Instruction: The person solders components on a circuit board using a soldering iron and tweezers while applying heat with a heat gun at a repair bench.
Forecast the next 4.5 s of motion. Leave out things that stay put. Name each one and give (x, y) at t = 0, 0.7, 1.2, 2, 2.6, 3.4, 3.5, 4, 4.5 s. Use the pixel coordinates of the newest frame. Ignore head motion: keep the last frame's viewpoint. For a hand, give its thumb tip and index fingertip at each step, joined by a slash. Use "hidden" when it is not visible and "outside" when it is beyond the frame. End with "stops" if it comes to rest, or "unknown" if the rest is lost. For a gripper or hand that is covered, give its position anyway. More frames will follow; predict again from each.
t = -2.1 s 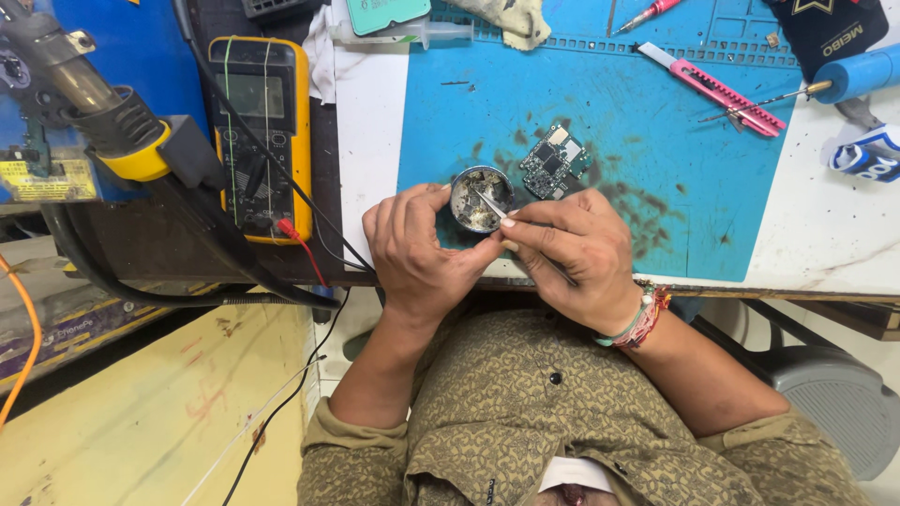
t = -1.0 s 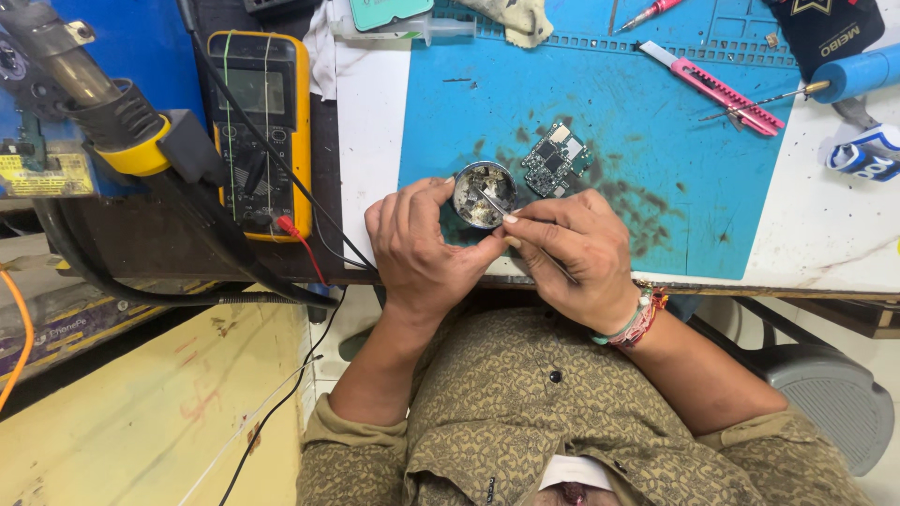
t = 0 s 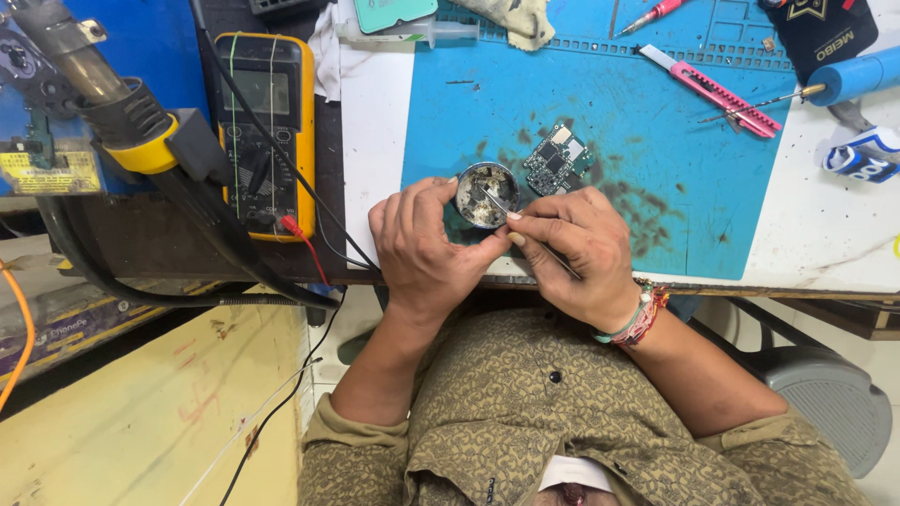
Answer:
small round metal tin: (487, 195) (487, 195) (486, 195) (485, 196) (485, 195) (487, 195) (486, 195) (486, 195) (459, 168)
metal tweezers: (533, 235) (536, 235) (537, 233) (537, 231) (535, 229) (538, 229) (538, 230) (537, 228) (590, 230)
left hand: (507, 227)/(451, 187) (508, 225)/(452, 188) (506, 224)/(451, 189) (508, 222)/(451, 188) (508, 223)/(451, 187) (511, 223)/(452, 188) (514, 225)/(453, 188) (513, 224)/(453, 188) (487, 200)/(420, 153)
right hand: (514, 233)/(512, 218) (520, 234)/(520, 213) (522, 232)/(520, 208) (523, 231)/(522, 210) (519, 230)/(519, 209) (520, 231)/(520, 209) (519, 232)/(521, 209) (520, 231)/(520, 207) (575, 230)/(582, 212)

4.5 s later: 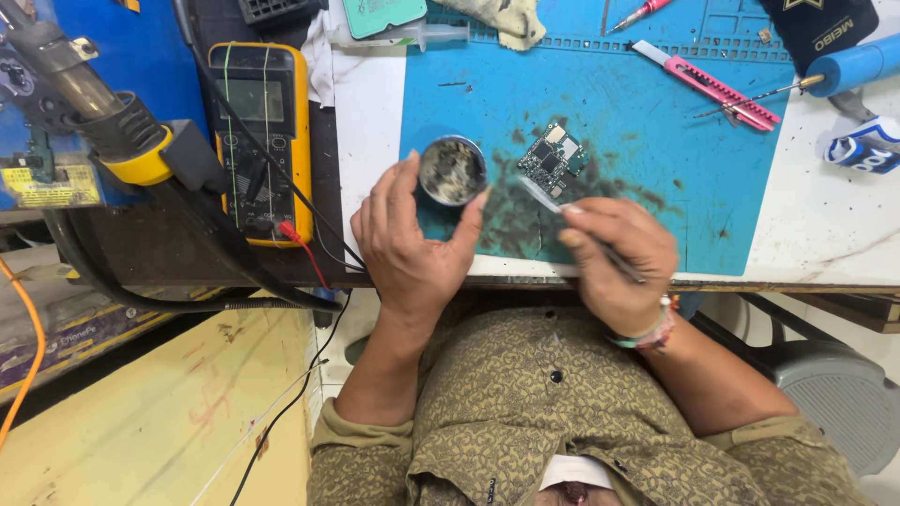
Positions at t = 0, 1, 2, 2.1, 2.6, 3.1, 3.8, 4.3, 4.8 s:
small round metal tin: (451, 170) (435, 159) stops
metal tweezers: (582, 229) (626, 224) (622, 223) (623, 223) (620, 225) (616, 223) (615, 226) (613, 221) (613, 217)
left hand: (479, 202)/(410, 156) (550, 212)/(522, 184) stops
right hand: (568, 229)/(574, 212) (615, 217)/(621, 207) (610, 218)/(616, 206) (610, 219)/(616, 207) (606, 223)/(613, 211) (600, 223)/(608, 210) stops

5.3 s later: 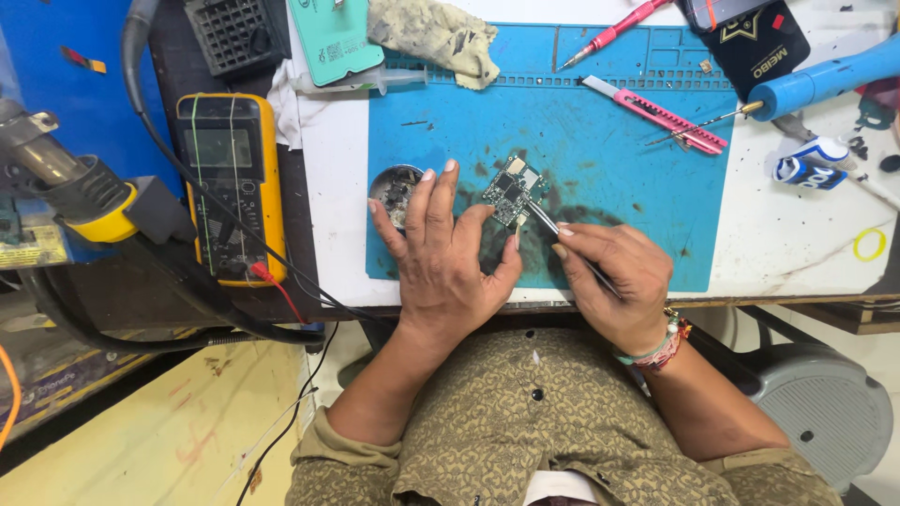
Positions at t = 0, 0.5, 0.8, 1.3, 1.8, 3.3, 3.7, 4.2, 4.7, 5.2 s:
metal tweezers: (572, 247) (570, 251) (583, 242) (594, 246) (593, 250) (582, 251) stops
left hand: (512, 239)/(483, 213) (512, 240)/(481, 202) (521, 249)/(483, 216) (519, 239)/(493, 175) (527, 242)/(490, 178) (529, 242)/(489, 192) stops
right hand: (560, 248)/(564, 234) (561, 252)/(566, 238) (569, 246)/(579, 230) (583, 244)/(595, 228) (583, 247)/(591, 239) (573, 249)/(581, 241) (570, 252)/(577, 243) stops

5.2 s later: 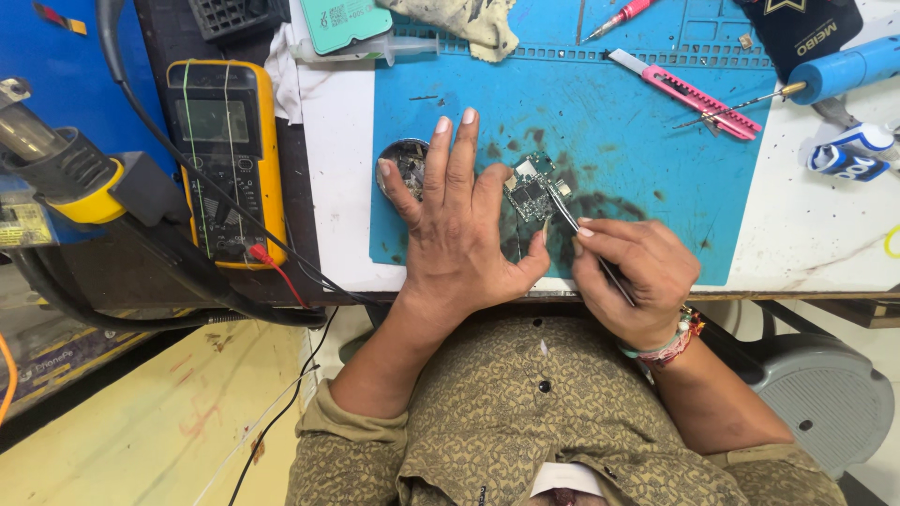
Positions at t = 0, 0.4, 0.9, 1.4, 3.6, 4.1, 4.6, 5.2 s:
metal tweezers: (589, 243) (616, 223) (632, 149) stops
green-handled soldering iron: hidden hidden hidden hidden hidden (652, 227) (625, 249) (618, 249)
right hand: (583, 246)/(586, 234) (601, 230)/(616, 211) (583, 152)/(603, 102) outside unknown

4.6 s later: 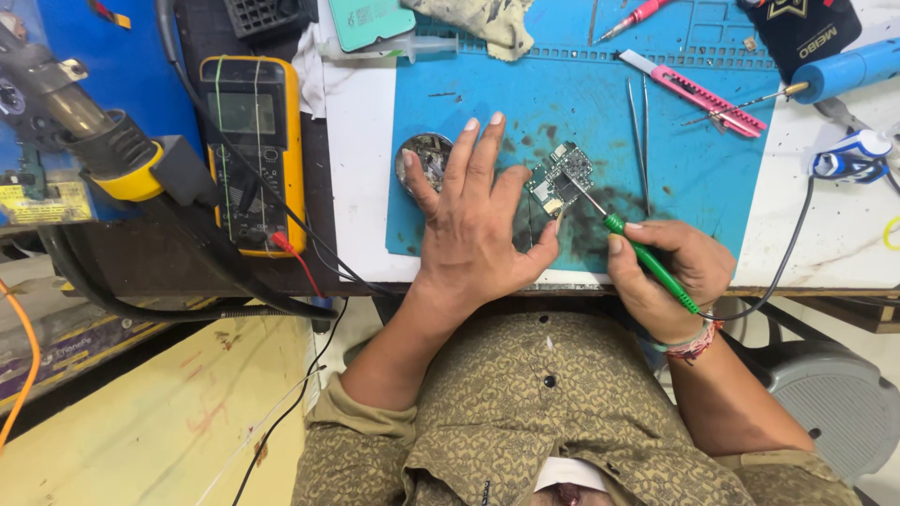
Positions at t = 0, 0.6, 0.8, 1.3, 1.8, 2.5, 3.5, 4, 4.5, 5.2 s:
left hand: (552, 228)/(520, 175) (554, 227)/(519, 175) (554, 227)/(519, 175) (554, 227)/(520, 176) (554, 227)/(520, 176) (532, 214)/(525, 159) (552, 225)/(521, 170) stops

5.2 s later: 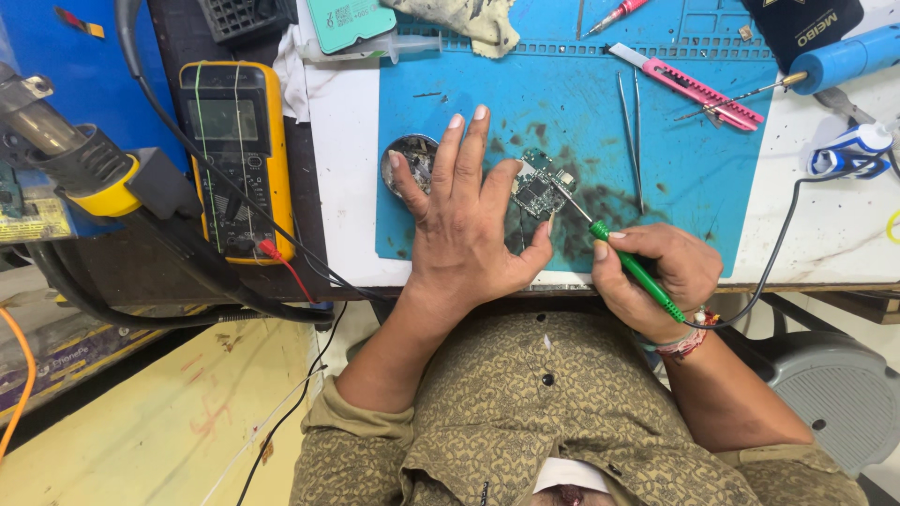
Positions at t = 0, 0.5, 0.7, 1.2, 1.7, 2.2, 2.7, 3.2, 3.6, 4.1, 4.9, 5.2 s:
left hand: (545, 224)/(512, 168) (546, 226)/(513, 168) (545, 226)/(512, 168) (546, 226)/(513, 168) (545, 225)/(513, 167) (544, 225)/(512, 167) (546, 225)/(513, 167) (546, 226)/(513, 168) (546, 226)/(513, 168) (546, 226)/(513, 168) (544, 225)/(514, 166) (527, 232)/(533, 166)
right hand: (602, 242)/(620, 238) (600, 240)/(617, 237) (600, 241)/(617, 238) (600, 241)/(619, 238) (600, 241)/(616, 238) (600, 243)/(616, 240) (599, 243)/(615, 239) (597, 245)/(613, 239) (595, 245)/(608, 240) (594, 244)/(607, 239) (603, 245)/(620, 242) (619, 247)/(634, 240)

